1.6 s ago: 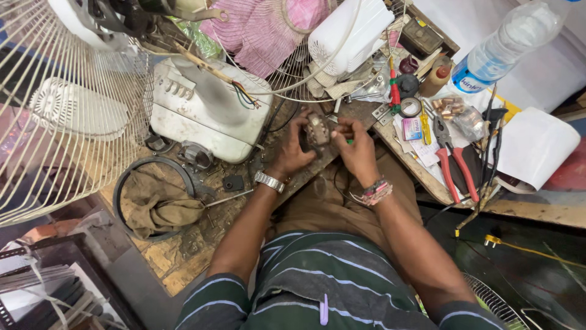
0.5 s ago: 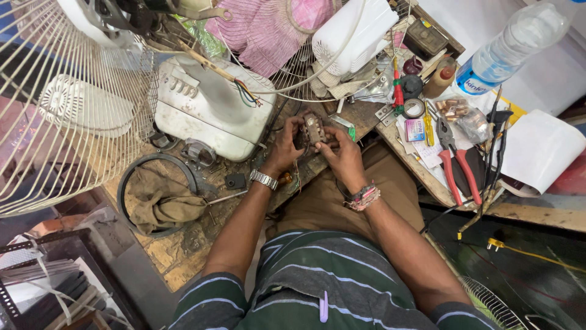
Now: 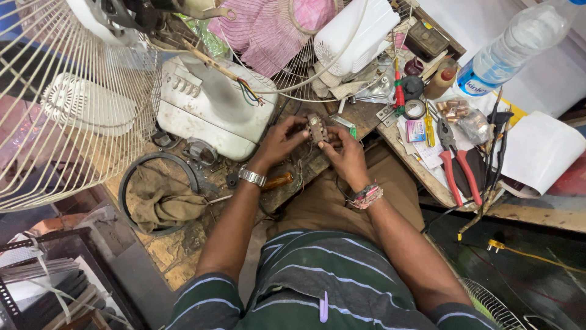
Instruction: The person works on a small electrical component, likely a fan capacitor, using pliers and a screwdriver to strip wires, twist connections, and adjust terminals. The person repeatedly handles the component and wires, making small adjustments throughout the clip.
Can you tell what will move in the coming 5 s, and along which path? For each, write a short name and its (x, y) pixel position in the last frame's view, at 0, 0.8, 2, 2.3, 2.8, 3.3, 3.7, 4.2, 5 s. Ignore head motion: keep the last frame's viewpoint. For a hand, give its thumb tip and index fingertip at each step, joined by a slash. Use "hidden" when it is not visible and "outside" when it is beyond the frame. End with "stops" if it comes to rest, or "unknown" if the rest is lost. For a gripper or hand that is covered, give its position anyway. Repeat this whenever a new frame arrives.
left hand: (307, 135)/(304, 121) (307, 128)/(306, 123) (305, 129)/(306, 122) (300, 126)/(299, 118) (309, 130)/(301, 131) (303, 134)/(301, 135) (305, 133)/(305, 135) (304, 133)/(304, 137) (306, 142)/(304, 144)

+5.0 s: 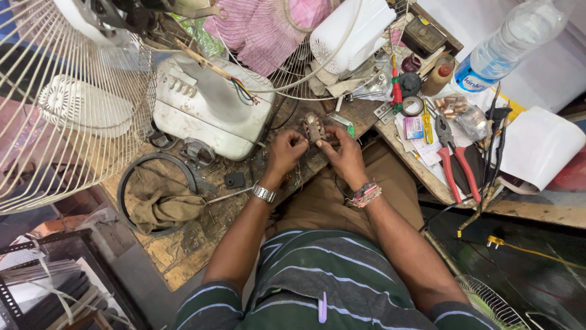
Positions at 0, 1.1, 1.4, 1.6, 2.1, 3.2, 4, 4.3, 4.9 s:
small square motor stator with wire leads: (313, 128) (314, 129) (315, 128) (316, 127) (317, 126) (322, 130) (300, 122) stops
left hand: (305, 141)/(303, 143) (300, 136)/(300, 140) (301, 138)/(298, 142) (294, 138)/(294, 139) (307, 129)/(307, 131) (320, 147)/(318, 140) (307, 139)/(301, 131) (308, 140)/(300, 130) (308, 146)/(283, 114)
right hand: (319, 143)/(325, 130) (319, 143)/(325, 130) (321, 143)/(327, 131) (322, 142)/(328, 131) (323, 141)/(328, 131) (340, 141)/(337, 129) (332, 148)/(331, 141) (334, 154)/(334, 143) (329, 152)/(331, 142)

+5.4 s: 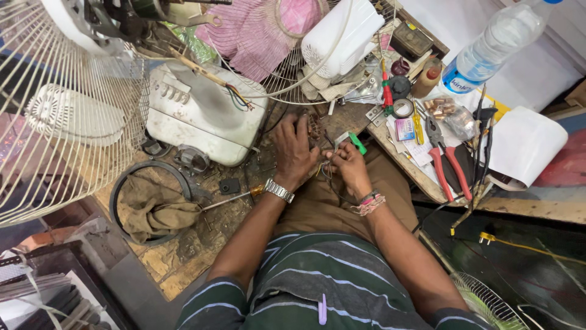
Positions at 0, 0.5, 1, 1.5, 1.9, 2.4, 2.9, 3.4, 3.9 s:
small square motor stator with wire leads: (310, 128) (305, 128) (295, 129) (301, 125) stops
left hand: (318, 148)/(304, 116) (308, 149)/(292, 118) (301, 151)/(278, 124) (300, 145)/(285, 121) (311, 170)/(307, 167) (309, 166)/(303, 162) (310, 168)/(304, 166) (299, 159)/(299, 154) (286, 152)/(288, 145)
right hand: (329, 153)/(332, 145) (333, 155)/(333, 144) (344, 166)/(341, 160) (322, 181)/(320, 173) (317, 175)/(316, 176) (334, 160)/(335, 154) (330, 122)/(328, 124) (332, 130)/(330, 126) (387, 190)/(388, 184)

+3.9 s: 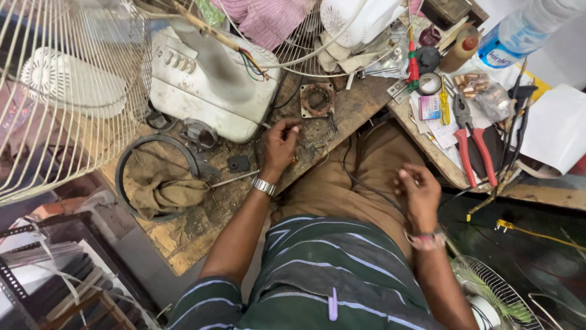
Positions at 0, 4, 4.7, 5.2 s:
left hand: (296, 129)/(299, 122) outside (316, 138)/(311, 131) (322, 145)/(313, 134)
right hand: (401, 171)/(402, 165) (362, 160)/(357, 157) (359, 160)/(354, 157) (450, 153)/(467, 141)

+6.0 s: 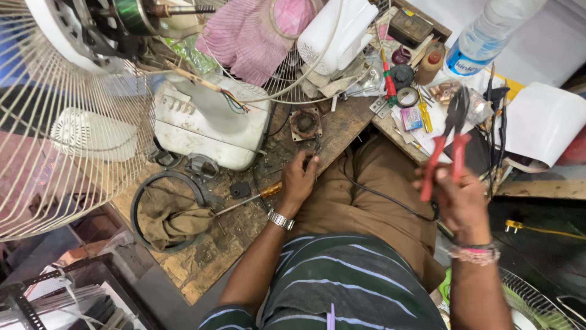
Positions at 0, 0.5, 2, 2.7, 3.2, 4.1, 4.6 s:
red-handled pliers: (451, 138) (344, 174) (325, 166) (327, 167) (324, 168) (332, 163) (328, 167)
left hand: (316, 158)/(313, 154) (300, 146)/(299, 144) (302, 144)/(303, 145) (307, 148)/(302, 146) (305, 149)/(303, 147) (302, 151)/(299, 147) (302, 152)/(298, 149)
right hand: (441, 173)/(431, 170) (344, 201)/(338, 186) (325, 188)/(326, 181) (326, 190)/(323, 182) (324, 196)/(324, 179) (333, 186)/(331, 181) (327, 190)/(325, 177)

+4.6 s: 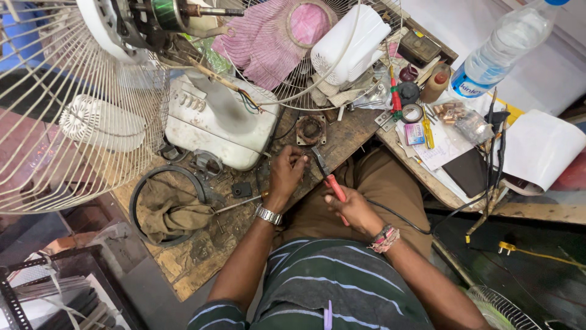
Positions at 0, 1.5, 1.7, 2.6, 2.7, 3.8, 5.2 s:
red-handled pliers: (328, 175) (327, 176) (328, 177) (339, 191) (335, 187) (316, 178) (316, 178)
left hand: (304, 158)/(300, 155) (303, 164)/(301, 157) (302, 166)/(302, 159) (299, 165)/(296, 157) (303, 165)/(300, 157) (324, 152)/(328, 151) (327, 146)/(327, 154)
right hand: (326, 198)/(324, 185) (326, 199)/(323, 188) (329, 200)/(325, 191) (344, 215)/(346, 199) (346, 212)/(343, 190) (327, 145)/(327, 149) (327, 147)/(328, 148)

